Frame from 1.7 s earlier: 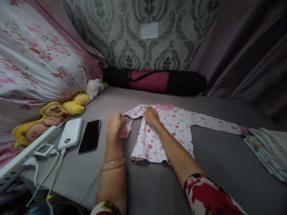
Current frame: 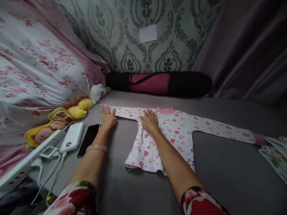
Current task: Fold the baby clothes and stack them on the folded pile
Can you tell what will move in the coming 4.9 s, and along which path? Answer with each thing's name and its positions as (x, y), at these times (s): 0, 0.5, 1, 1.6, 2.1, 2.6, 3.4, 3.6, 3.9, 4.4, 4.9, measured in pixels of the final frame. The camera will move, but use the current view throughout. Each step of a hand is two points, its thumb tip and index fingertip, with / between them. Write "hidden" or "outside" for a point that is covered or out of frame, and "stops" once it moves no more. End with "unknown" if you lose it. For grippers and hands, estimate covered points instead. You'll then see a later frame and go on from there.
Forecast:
left hand: (115, 118)/(114, 109) (113, 116)/(114, 113) (119, 112)/(121, 110) (137, 114)/(136, 110) (121, 111)/(120, 108) (124, 117)/(123, 115) (135, 132)/(134, 127) (134, 133)/(134, 127) (133, 134)/(134, 130) (136, 136)/(134, 142) (139, 162)/(139, 141)
right hand: (141, 117)/(145, 111) (143, 116)/(145, 111) (143, 117)/(145, 111) (143, 117)/(144, 111) (143, 117)/(145, 111) (145, 117)/(147, 114) (152, 114)/(155, 109) (152, 114)/(155, 108) (158, 118)/(160, 111) (167, 117)/(169, 111) (178, 154)/(175, 135)

